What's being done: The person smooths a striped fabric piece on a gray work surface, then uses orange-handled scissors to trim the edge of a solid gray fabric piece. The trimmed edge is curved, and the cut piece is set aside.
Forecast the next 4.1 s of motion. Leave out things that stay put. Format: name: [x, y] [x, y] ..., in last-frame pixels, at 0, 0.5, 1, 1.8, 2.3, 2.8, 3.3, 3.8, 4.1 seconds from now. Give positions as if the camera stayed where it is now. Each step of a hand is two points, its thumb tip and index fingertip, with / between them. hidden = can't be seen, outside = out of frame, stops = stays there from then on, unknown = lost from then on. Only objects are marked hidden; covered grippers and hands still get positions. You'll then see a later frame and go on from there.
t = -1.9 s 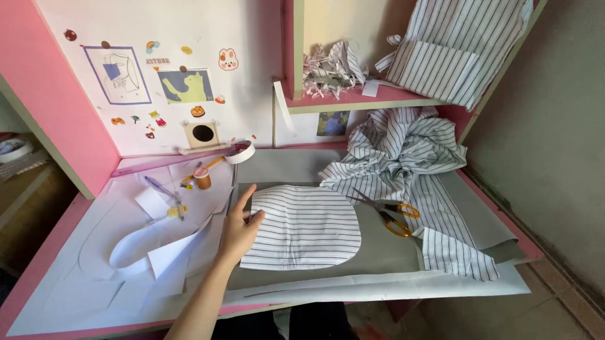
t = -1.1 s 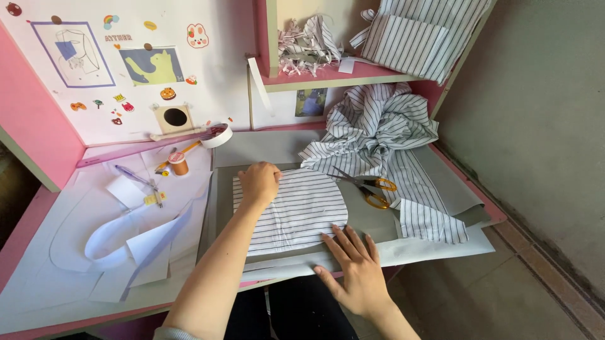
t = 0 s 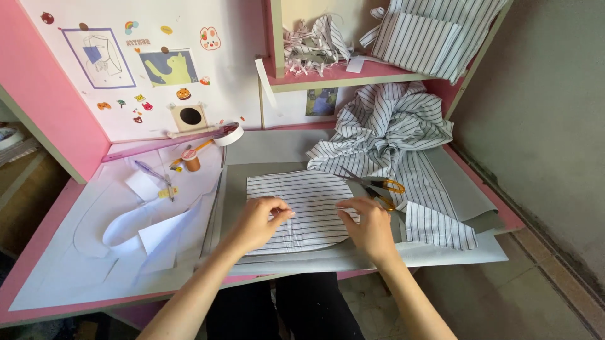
left hand: [289, 215]/[290, 215] [296, 225]/[300, 225] [308, 235]/[307, 236] [315, 45]/[325, 34] [355, 88]/[345, 95] [344, 153]/[335, 156] [301, 204]/[303, 177] [301, 210]/[302, 177] [301, 211]/[302, 178]
right hand: [339, 215]/[337, 209] [341, 211]/[341, 210] [372, 194]/[367, 196] [349, 59]/[326, 51] unknown

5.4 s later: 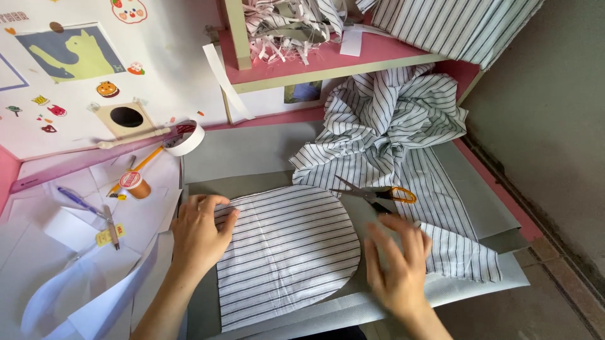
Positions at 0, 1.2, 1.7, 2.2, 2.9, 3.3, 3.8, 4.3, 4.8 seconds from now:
rounded striped fabric piece: [284, 251] [277, 254] [261, 257] [260, 243] [273, 240] [281, 240] [285, 239] [287, 241] [279, 241]
left hand: [236, 214]/[226, 204] [235, 214]/[228, 201] [207, 193]/[194, 221] [202, 194]/[210, 192] [202, 194]/[204, 197] [214, 194]/[222, 194] [202, 194]/[221, 191] [207, 192]/[221, 176] [209, 215]/[189, 165]

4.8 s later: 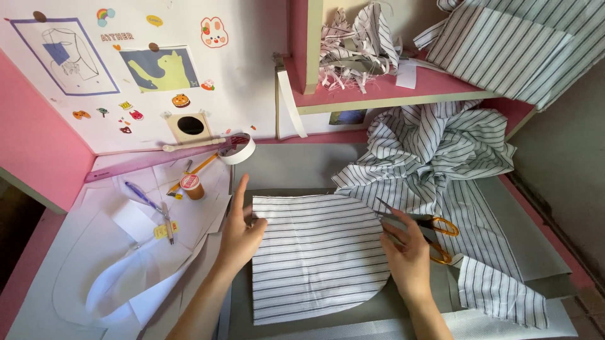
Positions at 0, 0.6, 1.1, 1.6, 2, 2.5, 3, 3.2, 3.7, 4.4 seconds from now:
left hand: [260, 222]/[247, 175] [302, 238]/[288, 205] [257, 215]/[253, 189] [270, 238]/[262, 200] [284, 252]/[259, 199] [279, 240]/[260, 201] [274, 243]/[260, 202] [279, 245]/[260, 201] [278, 241]/[263, 197] [244, 233]/[248, 203]
right hand: [382, 236]/[392, 211] [306, 238]/[313, 204] [304, 238]/[329, 200] [229, 251]/[248, 209] [287, 246]/[311, 210] [314, 256]/[335, 215] [253, 289]/[282, 232] [289, 271]/[315, 227] [386, 267]/[386, 239] [392, 270]/[378, 247]

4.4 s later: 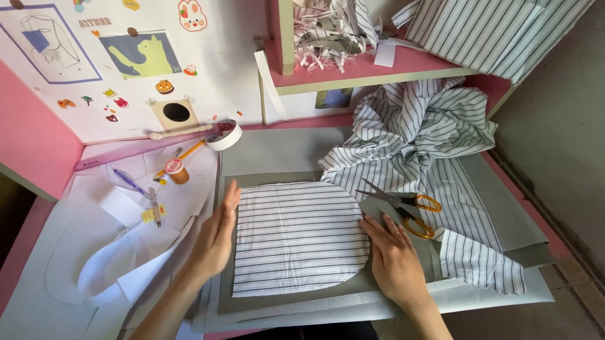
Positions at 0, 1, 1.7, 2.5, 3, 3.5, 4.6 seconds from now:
left hand: [229, 209]/[233, 182] [240, 283]/[238, 204] [248, 294]/[240, 204] [372, 258]/[355, 261] [369, 257]/[360, 254] [350, 269]/[366, 257] [358, 245]/[358, 247]
right hand: [375, 242]/[362, 221] [222, 260]/[242, 218] [351, 228]/[348, 205] [390, 237]/[384, 227] [391, 239]/[387, 227] [392, 240]/[388, 227] [389, 255]/[377, 251]

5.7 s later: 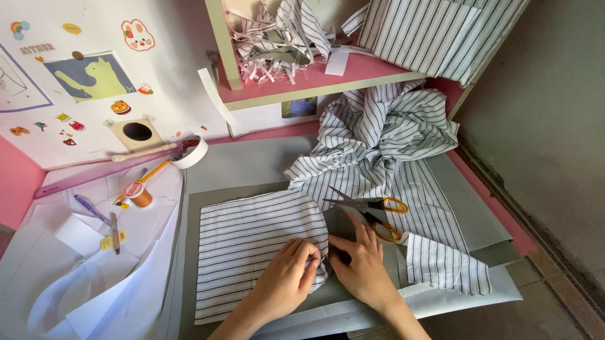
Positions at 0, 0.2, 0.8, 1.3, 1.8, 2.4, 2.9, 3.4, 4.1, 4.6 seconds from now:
left hand: [315, 262]/[316, 264] [316, 264]/[316, 266] [316, 264]/[315, 267] [315, 263]/[316, 266] [318, 269]/[317, 271] [264, 249]/[257, 208] [279, 287]/[271, 219] [248, 280]/[260, 249] [208, 252]/[214, 222] [209, 254]/[210, 220]
right hand: [333, 258]/[324, 240] [334, 258]/[326, 224] [320, 243]/[319, 208] [328, 234]/[317, 209] [306, 230]/[316, 236] [318, 230]/[324, 228] [317, 230]/[325, 227] [317, 227]/[323, 225] [241, 250]/[259, 207] [195, 279]/[224, 230]

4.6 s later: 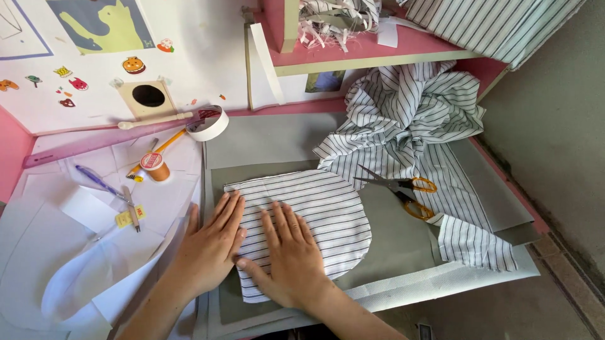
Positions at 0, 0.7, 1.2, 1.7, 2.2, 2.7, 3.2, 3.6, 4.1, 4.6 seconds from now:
left hand: [245, 233]/[244, 197] [260, 285]/[271, 231] [269, 314]/[258, 217] [269, 314]/[260, 219] [259, 227]/[241, 185] [245, 212]/[234, 183] [243, 213]/[232, 186] [246, 222]/[234, 184] [244, 213]/[234, 185] [245, 213]/[234, 185]
right hand: [238, 260]/[263, 209] [225, 279]/[233, 223] [306, 243]/[314, 200] [346, 228]/[351, 188] [215, 231]/[225, 187] [302, 205]/[314, 168] [343, 185]/[357, 156] [245, 230]/[256, 187] [325, 221]/[338, 177] [306, 215]/[317, 174]

